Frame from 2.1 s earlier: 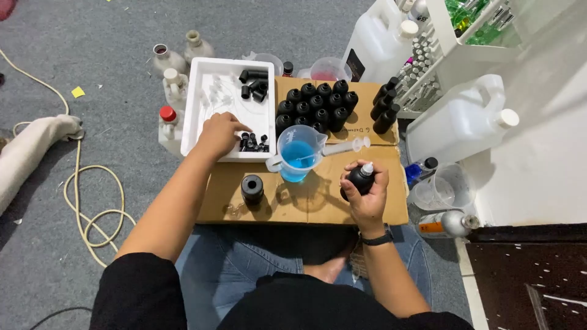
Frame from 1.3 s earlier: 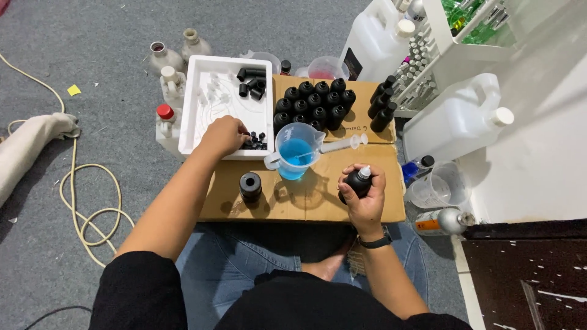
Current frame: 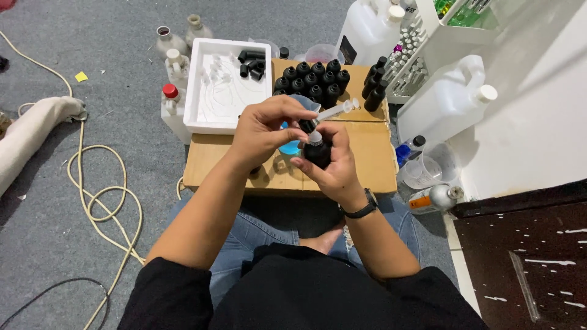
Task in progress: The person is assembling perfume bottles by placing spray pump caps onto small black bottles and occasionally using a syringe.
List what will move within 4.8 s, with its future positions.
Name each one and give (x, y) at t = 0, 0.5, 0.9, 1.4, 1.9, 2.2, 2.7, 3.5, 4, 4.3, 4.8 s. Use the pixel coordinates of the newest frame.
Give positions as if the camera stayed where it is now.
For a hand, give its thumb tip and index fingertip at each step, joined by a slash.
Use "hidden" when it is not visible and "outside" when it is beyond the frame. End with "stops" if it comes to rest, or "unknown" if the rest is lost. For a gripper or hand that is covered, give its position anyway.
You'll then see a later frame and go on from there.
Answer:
black perfume bottle: (316, 153) (323, 150) (329, 147) (333, 148) (333, 148) (341, 141) (337, 129) (333, 133) (327, 132) (313, 127) (273, 123)
black cylindrical pressing tool: (251, 155) (251, 155) (251, 155) (251, 155) (251, 155) (251, 155) (251, 155) (251, 155) (251, 155) (251, 155) (267, 155)
black pump collar ring: (307, 126) (321, 127) (326, 124) (331, 125) (333, 124) (344, 117) (342, 104) (340, 105) (331, 103) (315, 93) (272, 89)
left hand: (315, 141)/(315, 113) (322, 131)/(326, 113) (332, 131)/(334, 117) (338, 130)/(338, 125) (338, 128)/(334, 129) (345, 129)/(345, 107) (318, 127)/(329, 93) (325, 128)/(341, 98) (313, 124)/(338, 111) (301, 116)/(324, 98) (266, 118)/(274, 91)
right hand: (300, 160)/(321, 130) (301, 156)/(334, 119) (305, 152)/(344, 114) (310, 147)/(351, 114) (310, 145)/(351, 112) (315, 138)/(359, 109) (334, 137)/(350, 112) (328, 154)/(354, 118) (313, 164)/(317, 150) (309, 186)/(311, 183) (298, 160)/(296, 167)

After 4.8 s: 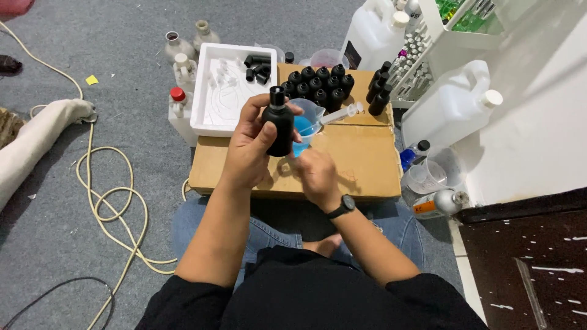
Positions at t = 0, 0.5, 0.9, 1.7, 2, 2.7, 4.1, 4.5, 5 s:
black perfume bottle: (278, 128) (266, 141) (270, 144) (278, 156) (283, 158) (287, 162) (289, 165) (284, 160) (287, 168)
black cylindrical pressing tool: (274, 159) (287, 158) (295, 158) (342, 134) (338, 140) (337, 143) (337, 149) (332, 152) (332, 162)
black pump collar ring: (277, 95) (266, 112) (284, 120) (308, 144) hidden hidden hidden hidden hidden
left hand: (271, 124)/(279, 97) (275, 150)/(274, 118) (271, 151)/(274, 122) (285, 160)/(288, 145) (292, 165)/(294, 151) (301, 163)/(297, 155) (303, 170)/(296, 159) (299, 164)/(291, 156) (301, 171)/(294, 167)
right hand: (302, 164)/(300, 171) (253, 168)/(266, 157) (281, 165)/(291, 147) (361, 116)/(353, 114) (355, 121)/(348, 120) (332, 163)/(351, 129) (331, 161)/(347, 135) (324, 154)/(341, 136) (321, 167)/(336, 147)

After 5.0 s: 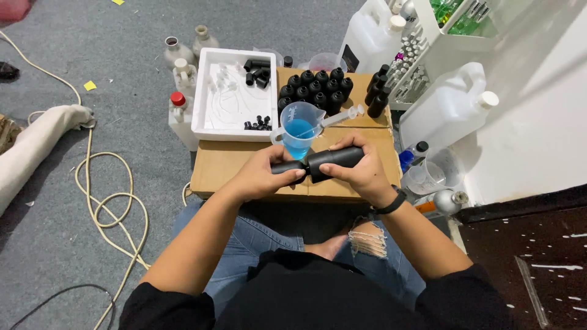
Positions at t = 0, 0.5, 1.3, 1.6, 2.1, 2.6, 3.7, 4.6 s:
black perfume bottle: (288, 170) (293, 167) (293, 166) (293, 164) (298, 164) (299, 162) (287, 153) (273, 160)
black cylindrical pressing tool: (335, 162) (342, 154) (343, 152) (343, 154) (347, 154) (350, 152) (338, 151) hidden
left hand: (302, 173)/(295, 168) (306, 162)/(300, 163) (301, 158)/(297, 169) (310, 167)/(298, 167) (313, 175)/(300, 157) (303, 164)/(305, 146) (303, 162)/(292, 148) (274, 166)/(276, 145)
right hand: (322, 168)/(336, 148) (329, 157)/(346, 140) (328, 161)/(345, 139) (332, 160)/(347, 141) (339, 151)/(353, 137) (341, 150)/(356, 138) (333, 145)/(342, 139) (281, 163)/(287, 148)

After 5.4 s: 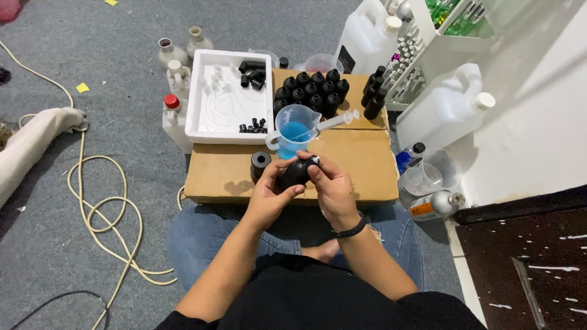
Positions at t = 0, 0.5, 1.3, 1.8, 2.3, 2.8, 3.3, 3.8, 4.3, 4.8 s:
black perfume bottle: (294, 173) (322, 161) (338, 159) (333, 162) (322, 162) (318, 176) (330, 171) (334, 166) (326, 173) (299, 164)
black pump collar ring: (313, 162) (334, 145) (344, 138) (337, 141) (325, 139) (318, 154) (340, 150) (352, 153) (345, 162) (314, 147)
small black spray nozzle cap: hidden hidden hidden hidden (268, 106) (288, 143) (304, 149) (318, 155) (319, 154) (349, 149)
left hand: (301, 187)/(292, 160) (315, 173)/(317, 153) (242, 124)/(252, 117) (250, 117)/(252, 110) (268, 111)/(265, 103) (286, 148)/(281, 140) (314, 170)/(312, 158) (324, 185)/(311, 156) (316, 184)/(313, 160) (291, 172)/(295, 156)
right hand: (312, 164)/(304, 153) (327, 152)/(321, 145) (369, 139)/(327, 143) (360, 139)/(321, 146) (308, 160)/(315, 142) (306, 177)/(311, 156) (315, 164)/(323, 151) (320, 156)/(334, 148) (317, 156)/(344, 140) (357, 149)/(350, 144)

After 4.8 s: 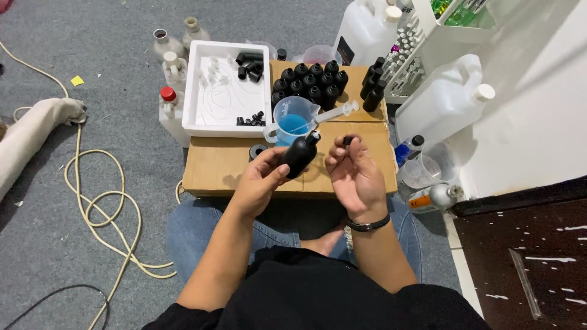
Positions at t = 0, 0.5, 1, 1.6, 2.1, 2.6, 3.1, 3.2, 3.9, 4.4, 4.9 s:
black perfume bottle: (298, 156) (290, 157) (287, 162) (291, 163) (293, 166) (293, 165) (293, 166) (291, 166) (282, 164) (279, 156) (280, 148)
black pump collar ring: (313, 138) (304, 137) (308, 147) (317, 152) (321, 155) (320, 155) (320, 156) (319, 157) (306, 160) (299, 146) (292, 134)
small black spray nozzle cap: (348, 141) (332, 153) (337, 154) (334, 150) (332, 151) (330, 151) (328, 152) (327, 154) (314, 158) (305, 142) (296, 129)
left hand: (289, 164)/(294, 148) (275, 164)/(281, 153) (272, 168)/(276, 153) (281, 171)/(277, 156) (285, 174)/(281, 158) (285, 174)/(281, 160) (286, 175)/(283, 162) (284, 172)/(282, 159) (270, 162)/(277, 153) (267, 150)/(273, 147) (267, 141)/(271, 147)
right hand: (356, 141)/(349, 136) (341, 157)/(331, 144) (343, 157)/(340, 146) (337, 152)/(338, 142) (335, 154)/(337, 143) (334, 156)/(336, 144) (333, 155)/(335, 145) (329, 156)/(333, 146) (316, 159)/(321, 151) (308, 139)/(307, 142) (300, 127)/(299, 128)

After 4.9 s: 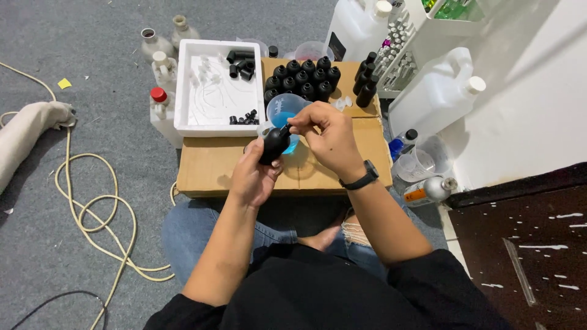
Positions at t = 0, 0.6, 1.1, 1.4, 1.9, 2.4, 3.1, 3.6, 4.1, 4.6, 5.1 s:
black perfume bottle: (273, 146) (272, 138) (276, 133) (275, 131) (286, 142) (287, 152) (285, 163) (285, 158) (279, 154) (284, 155) (295, 155)
black pump collar ring: (285, 131) (281, 121) (282, 115) (283, 112) hidden hidden hidden (289, 137) (289, 134) (288, 130) (299, 132)
small black spray nozzle cap: (289, 126) (284, 116) (284, 110) (286, 104) hidden hidden (292, 130) (291, 131) (285, 129) (290, 122) (300, 124)
left hand: (261, 139)/(265, 145) (260, 131)/(272, 134) (262, 126)/(279, 125) (261, 126)/(278, 127) (287, 148)/(275, 135) (298, 160)/(277, 143) (284, 155)/(292, 155) (305, 162)/(293, 148) (297, 161)/(281, 138) (295, 154)/(293, 134) (295, 146)/(309, 135)
right hand: (293, 124)/(292, 125) (283, 119)/(284, 111) (281, 114)/(284, 105) (282, 116)/(287, 91) (301, 112)/(300, 115) (295, 125)/(293, 120) (288, 133)/(290, 119) (290, 133)/(288, 127) (281, 135)/(286, 128) (301, 122)/(299, 116) (305, 126)/(301, 123)

